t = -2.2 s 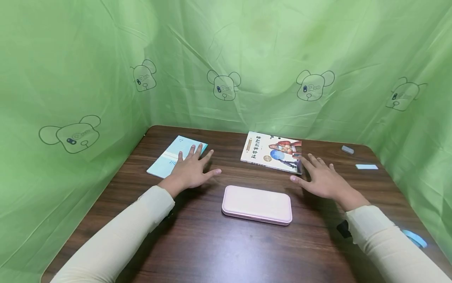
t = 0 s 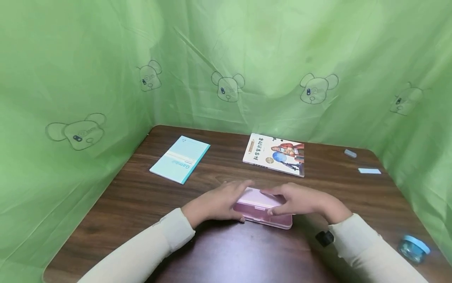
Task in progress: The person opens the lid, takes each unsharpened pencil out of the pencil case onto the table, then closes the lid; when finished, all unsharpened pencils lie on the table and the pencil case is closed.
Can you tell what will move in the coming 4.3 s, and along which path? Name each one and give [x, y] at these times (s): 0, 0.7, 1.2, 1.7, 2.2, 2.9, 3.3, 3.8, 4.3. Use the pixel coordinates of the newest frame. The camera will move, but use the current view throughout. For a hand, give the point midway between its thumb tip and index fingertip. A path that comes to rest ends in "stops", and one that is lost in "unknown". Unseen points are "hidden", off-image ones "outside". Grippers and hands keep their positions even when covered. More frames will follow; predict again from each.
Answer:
pink pencil case: [259, 207] [261, 196] [262, 196] [258, 194] stops
yellow unsharpened pencil: hidden [261, 200] [261, 200] [261, 200] [261, 200] [258, 201] [259, 202] [267, 197] [313, 179]
left hand: [250, 202] [234, 206] [234, 208] [233, 208] [231, 206] [231, 207] stops
right hand: [266, 205] [272, 169] [272, 168] [261, 191] [258, 202] [257, 207] [257, 207] [266, 198] [309, 179]

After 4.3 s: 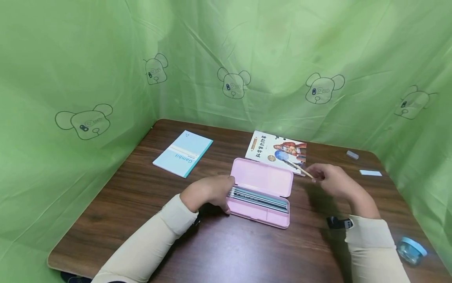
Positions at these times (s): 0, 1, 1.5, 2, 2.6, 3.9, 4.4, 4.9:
yellow unsharpened pencil: [316, 178] [317, 191] [318, 191] [318, 192] hidden [318, 192] stops
right hand: [311, 179] [316, 192] [315, 193] [314, 192] [277, 193] [260, 201] [259, 202] [262, 209]

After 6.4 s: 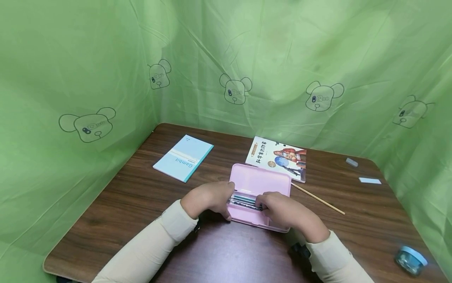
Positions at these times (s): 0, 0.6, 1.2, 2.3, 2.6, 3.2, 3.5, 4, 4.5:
white patterned unsharpened pencil: [257, 208] [257, 207] [257, 207] [268, 198] [306, 175] [324, 196] [319, 197] stops
right hand: [261, 213] [261, 213] [261, 214] [270, 201] [305, 181] [321, 196] [319, 200] stops

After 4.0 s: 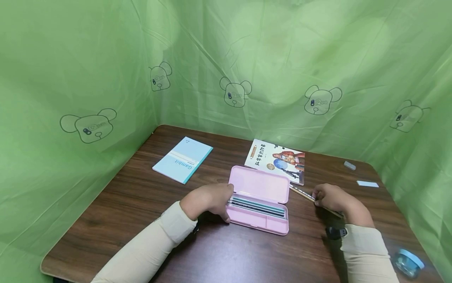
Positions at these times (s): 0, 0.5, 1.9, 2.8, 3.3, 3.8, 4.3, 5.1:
light blue unsharpened pencil: hidden hidden hidden hidden hidden [259, 209] [260, 206] [282, 190]
right hand: [316, 202] [317, 201] [271, 212] [264, 219] [263, 219] [264, 219] [266, 215] [290, 197]

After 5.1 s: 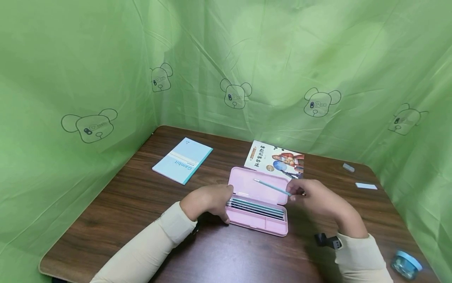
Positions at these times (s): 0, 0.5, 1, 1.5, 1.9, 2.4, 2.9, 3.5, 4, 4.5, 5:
light blue unsharpened pencil: [282, 191] [309, 186] [318, 194] [318, 198] stops
right hand: [290, 198] [312, 192] [322, 198] [321, 202] [321, 203] [321, 204] [321, 204] [319, 200] [274, 208] [264, 217] [264, 215]

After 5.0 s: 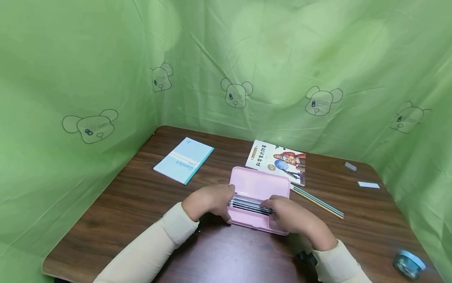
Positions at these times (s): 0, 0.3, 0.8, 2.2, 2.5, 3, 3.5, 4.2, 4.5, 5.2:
teal unsharpened pencil: hidden hidden [259, 210] [260, 211] [259, 211] [289, 187] [319, 201] [314, 205] stops
right hand: [266, 214] [265, 214] [264, 214] [263, 215] [263, 215] [296, 193] [327, 205] [320, 210] stops

